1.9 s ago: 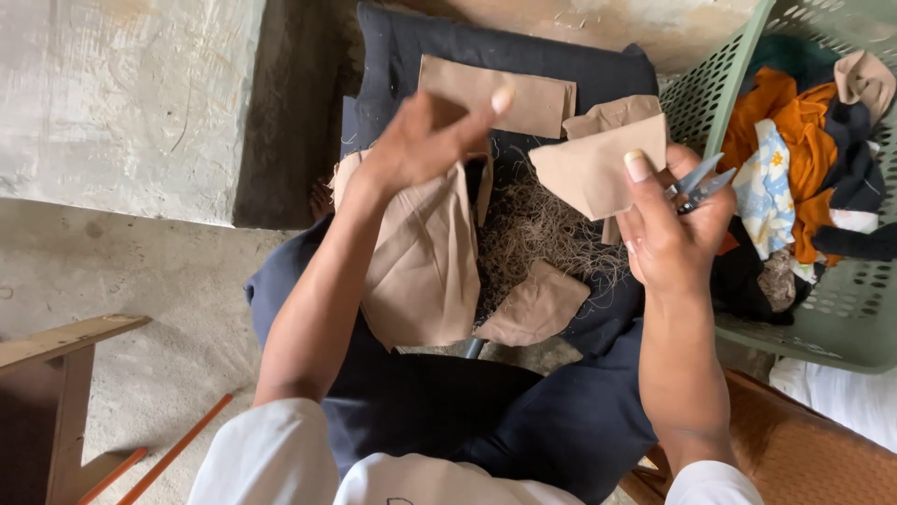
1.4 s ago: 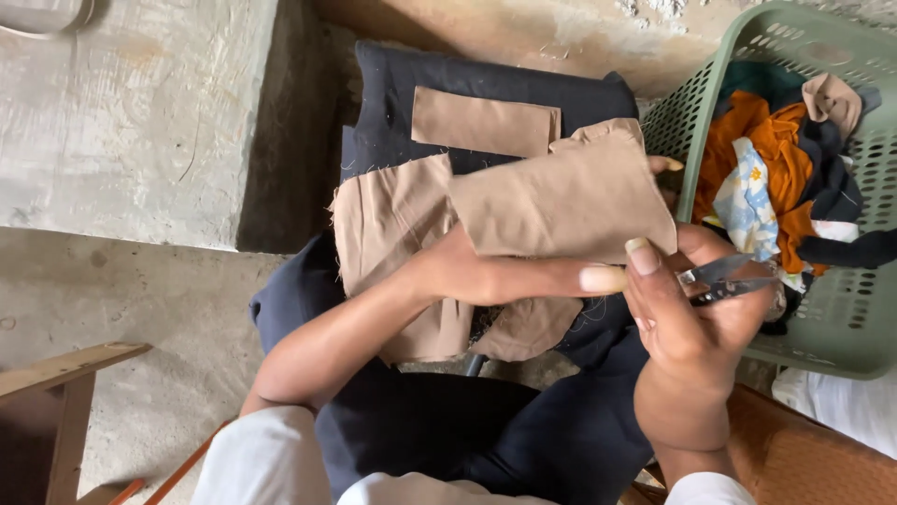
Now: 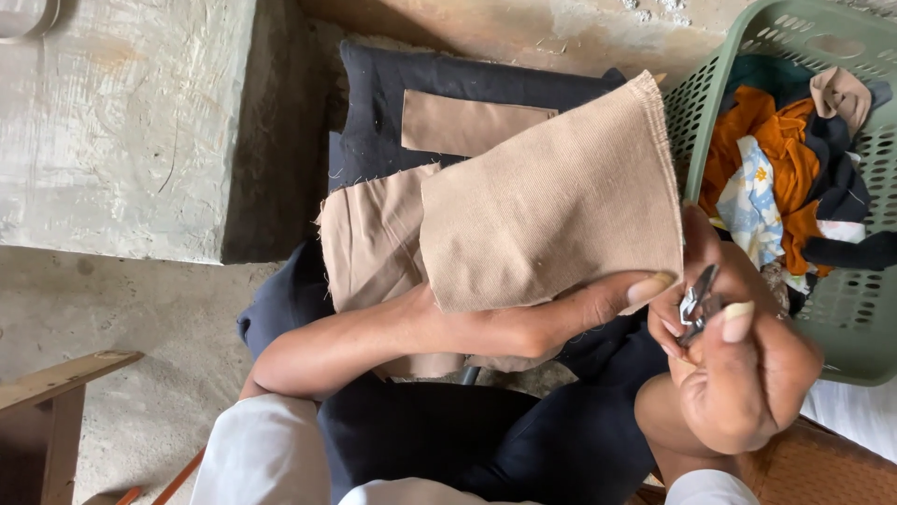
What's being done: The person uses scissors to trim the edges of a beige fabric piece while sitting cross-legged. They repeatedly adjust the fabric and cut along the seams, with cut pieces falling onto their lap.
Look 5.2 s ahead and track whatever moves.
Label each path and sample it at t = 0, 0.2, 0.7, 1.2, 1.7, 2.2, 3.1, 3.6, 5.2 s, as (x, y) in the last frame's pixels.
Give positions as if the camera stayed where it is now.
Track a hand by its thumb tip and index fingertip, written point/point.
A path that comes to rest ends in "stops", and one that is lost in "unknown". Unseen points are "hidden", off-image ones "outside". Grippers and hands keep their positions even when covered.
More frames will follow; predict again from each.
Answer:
beige fabric piece with frayed seam: (555, 203) (563, 206) (567, 204) (570, 209) (566, 211) (568, 212) (567, 201) (566, 199) (575, 205)
small black thread scissors: (697, 304) (687, 308) (679, 309) (676, 310) (676, 312) (676, 313) (672, 303) (674, 303) (685, 308)
left hand: (577, 274)/(652, 283) (585, 276)/(662, 287) (585, 267)/(665, 285) (617, 275)/(690, 294) (635, 306)/(699, 304) (603, 274)/(679, 279) (584, 241)/(672, 272) (601, 258)/(676, 286) (637, 305)/(697, 285)
right hand: (718, 315)/(674, 295) (712, 310)/(706, 327) (700, 296)/(698, 342) (696, 297)/(703, 355) (697, 301)/(705, 355) (697, 301)/(703, 338) (696, 297)/(717, 300) (699, 300)/(720, 300) (711, 297)/(704, 345)

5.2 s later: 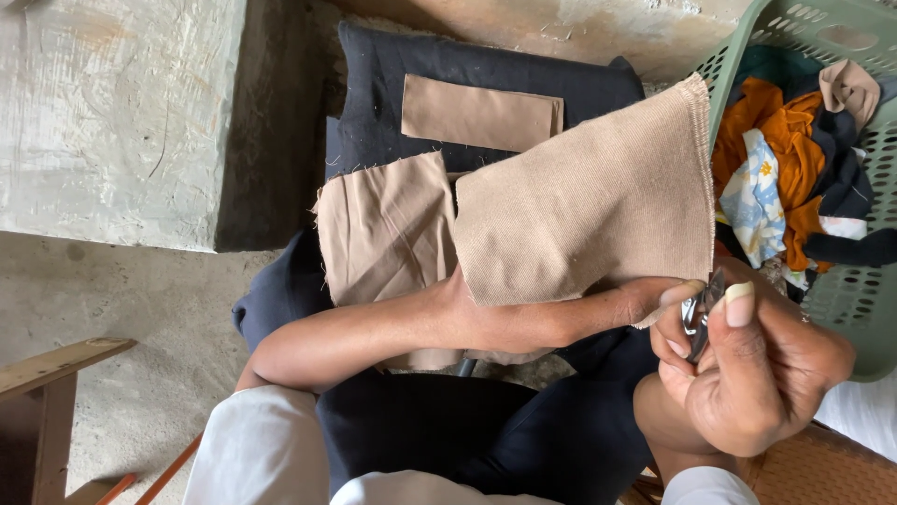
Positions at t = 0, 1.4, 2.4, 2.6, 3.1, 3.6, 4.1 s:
beige fabric piece with frayed seam: (591, 199) (603, 206) (605, 214) stops
left hand: (657, 306)/(716, 285) (682, 308)/(710, 275) (665, 312)/(698, 272) (661, 312)/(700, 272) (665, 307)/(697, 277) stops
right hand: (731, 298)/(721, 347) (735, 299)/(722, 314) (733, 302)/(747, 304) (731, 300)/(750, 305) (732, 304)/(752, 306) (731, 302)/(751, 304) (730, 299)/(744, 302)

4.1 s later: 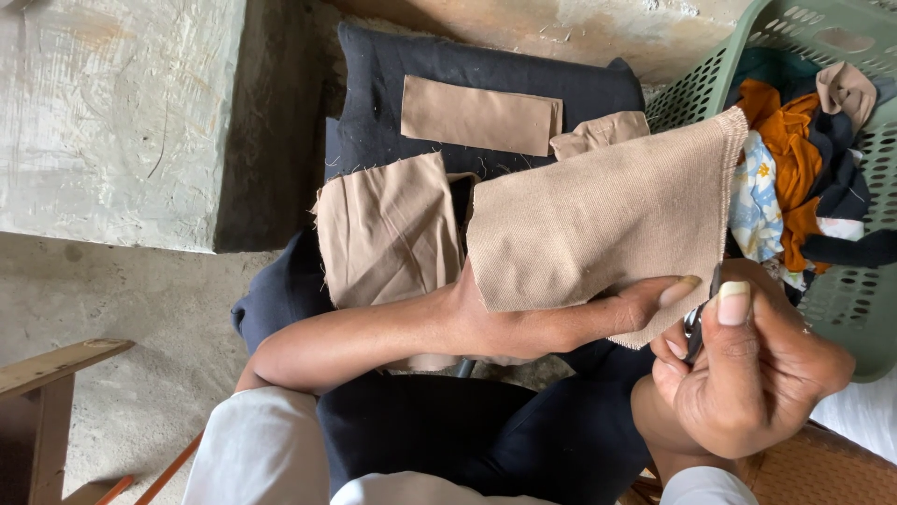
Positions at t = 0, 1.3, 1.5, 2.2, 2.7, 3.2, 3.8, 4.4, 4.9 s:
beige fabric piece with frayed seam: (607, 217) (598, 217) (593, 211) (626, 195) (619, 186) (611, 162) (612, 169) stops
small black thread scissors: (701, 314) (742, 309) (742, 315) (753, 322) (741, 332) (741, 315) (725, 312) stops
left hand: (667, 304)/(694, 281) (622, 298)/(686, 293) (669, 312)/(712, 281) (645, 276)/(669, 217) (671, 273)/(675, 183) (680, 298)/(662, 228) (678, 316)/(687, 257) (677, 303)/(646, 262) (679, 304)/(610, 299)
right hand: (728, 297)/(742, 300) (697, 302)/(706, 312) (695, 293)/(700, 316) (699, 299)/(707, 305) (688, 314)/(702, 307) (765, 350)/(742, 321) (763, 290)/(739, 379) (758, 280)/(731, 365) (759, 286)/(730, 364)

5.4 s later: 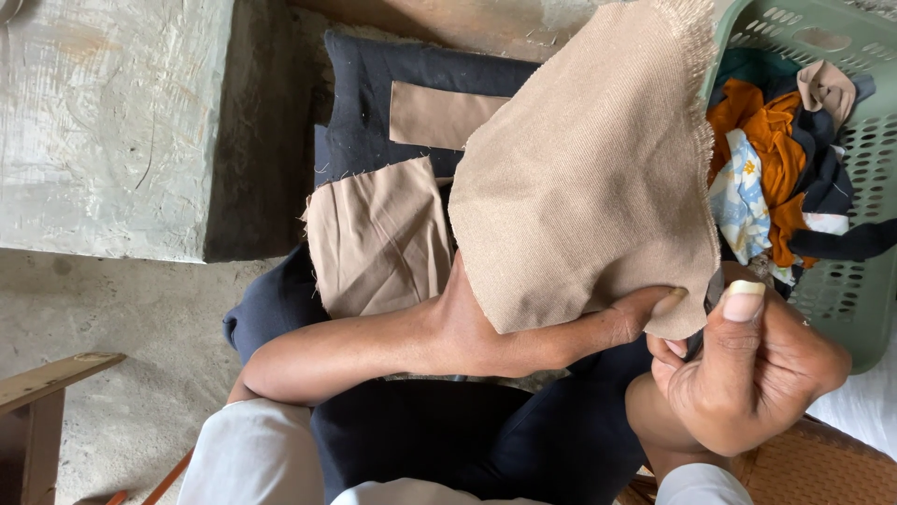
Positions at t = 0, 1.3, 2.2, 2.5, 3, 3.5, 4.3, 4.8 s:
beige fabric piece with frayed seam: (593, 174) (593, 176) (591, 176) (592, 175) (592, 184) (595, 189) (582, 194) (581, 192)
small black thread scissors: (708, 304) (706, 305) (705, 304) (706, 304) (715, 304) (715, 307) (747, 337) (776, 338)
left hand: (584, 285)/(652, 278) (662, 304)/(616, 277) (662, 301)/(619, 279) (661, 300)/(636, 250) (649, 300)/(669, 287) (673, 302)/(627, 318) (605, 309)/(668, 304) (600, 308)/(659, 312)
right hand: (742, 279)/(702, 361) (738, 281)/(706, 364) (735, 277)/(700, 361) (736, 280)/(698, 361) (747, 289)/(715, 357) (745, 295)/(702, 339) (690, 316)/(699, 324) (708, 331)/(724, 325)

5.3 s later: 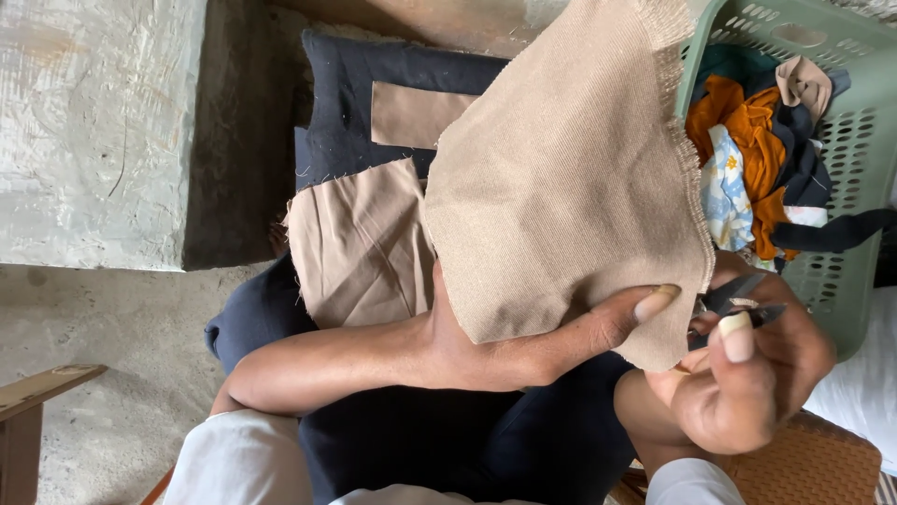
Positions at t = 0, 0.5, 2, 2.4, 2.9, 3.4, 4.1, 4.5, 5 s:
small black thread scissors: (732, 309) (704, 304) (706, 296) stops
left hand: (594, 297)/(653, 297) (580, 305)/(647, 292) (600, 319)/(658, 293) (593, 309)/(650, 298) (610, 323)/(662, 291) (599, 320)/(654, 291) (598, 314)/(653, 291) stops
right hand: (742, 340)/(738, 316) (727, 311)/(721, 324) (720, 306)/(739, 327) (724, 314)/(743, 333) stops

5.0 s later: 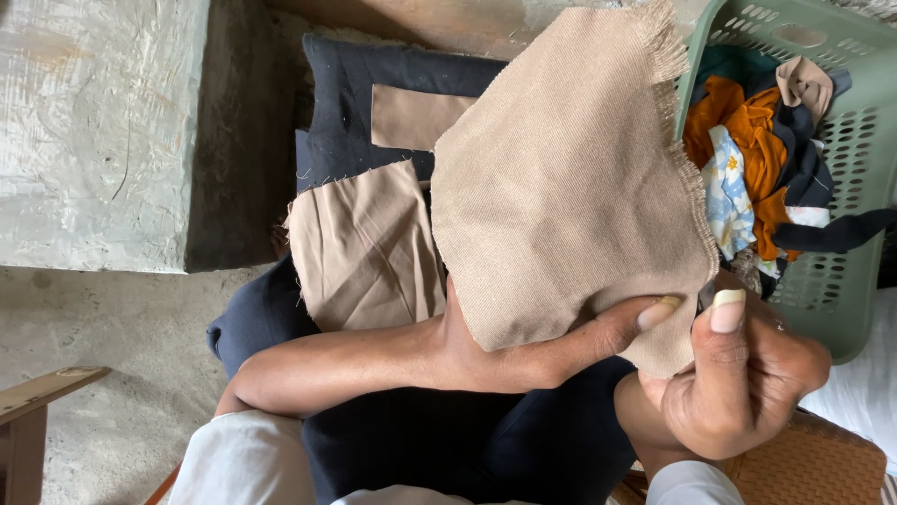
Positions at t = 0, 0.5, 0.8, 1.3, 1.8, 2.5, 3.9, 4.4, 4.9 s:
beige fabric piece with frayed seam: (576, 188) (578, 188) (580, 186) (577, 184) (575, 184) (589, 183) (541, 268) (561, 293) (566, 288)
small black thread scissors: (706, 295) (705, 291) (706, 289) (704, 288) (704, 287) (749, 297) (746, 371) (708, 379) (708, 358)
left hand: (594, 316)/(655, 301) (593, 312)/(655, 301) (591, 306)/(658, 305) (596, 316)/(651, 293) (602, 320)/(652, 294) (643, 305)/(629, 285) (560, 328)/(597, 316) (503, 289)/(637, 370) (572, 340)/(640, 365)
right hand: (726, 312)/(741, 337) (725, 310)/(740, 336) (727, 305)/(744, 330) (720, 298)/(739, 334) (722, 298)/(741, 330) (707, 276)/(693, 315) (666, 354)/(669, 351) (746, 375)/(732, 419) (723, 366)/(715, 355)

